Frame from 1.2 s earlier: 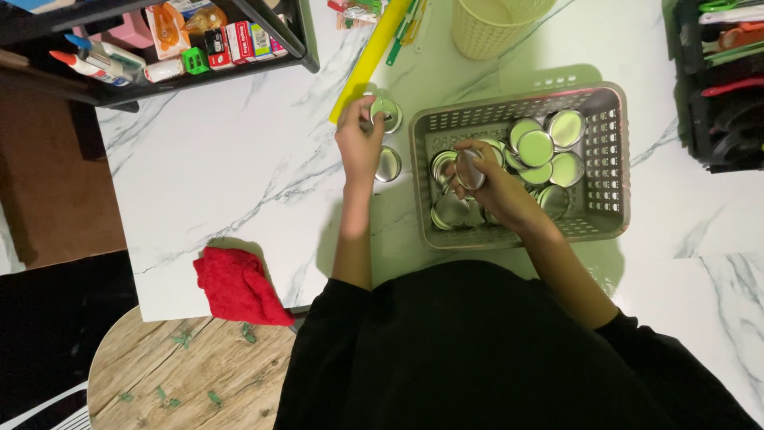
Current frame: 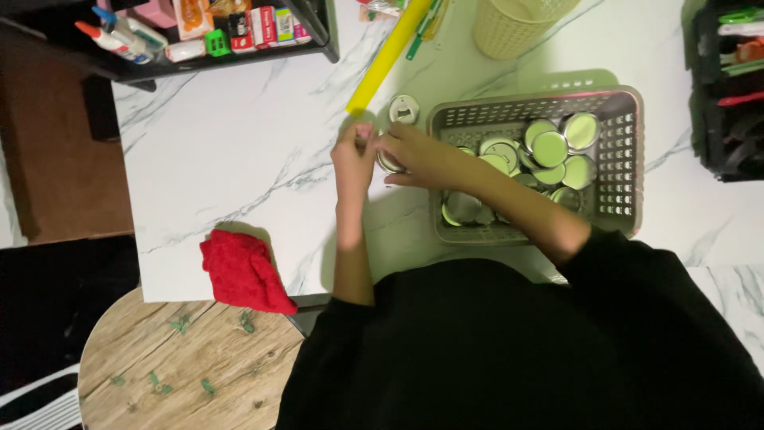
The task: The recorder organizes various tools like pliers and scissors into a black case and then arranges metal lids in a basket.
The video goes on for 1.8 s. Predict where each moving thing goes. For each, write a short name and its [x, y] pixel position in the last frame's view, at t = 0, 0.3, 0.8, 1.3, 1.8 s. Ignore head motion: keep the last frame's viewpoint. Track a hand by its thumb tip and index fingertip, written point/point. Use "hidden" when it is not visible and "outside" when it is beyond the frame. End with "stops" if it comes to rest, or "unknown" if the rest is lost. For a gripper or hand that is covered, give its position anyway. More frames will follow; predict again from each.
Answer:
silver metal lid: [388, 158] [373, 163] [372, 170] [397, 150] [397, 150]
silver metal lid: hidden hidden hidden [481, 165] [506, 161]
left hand: [374, 132]/[368, 127] [378, 183]/[369, 158] [384, 183]/[369, 156] [438, 160]/[446, 136] [491, 166]/[496, 141]
right hand: [386, 184]/[375, 149] [385, 164]/[373, 150] [391, 172]/[372, 150] [482, 158]/[470, 132] [513, 158]/[524, 145]

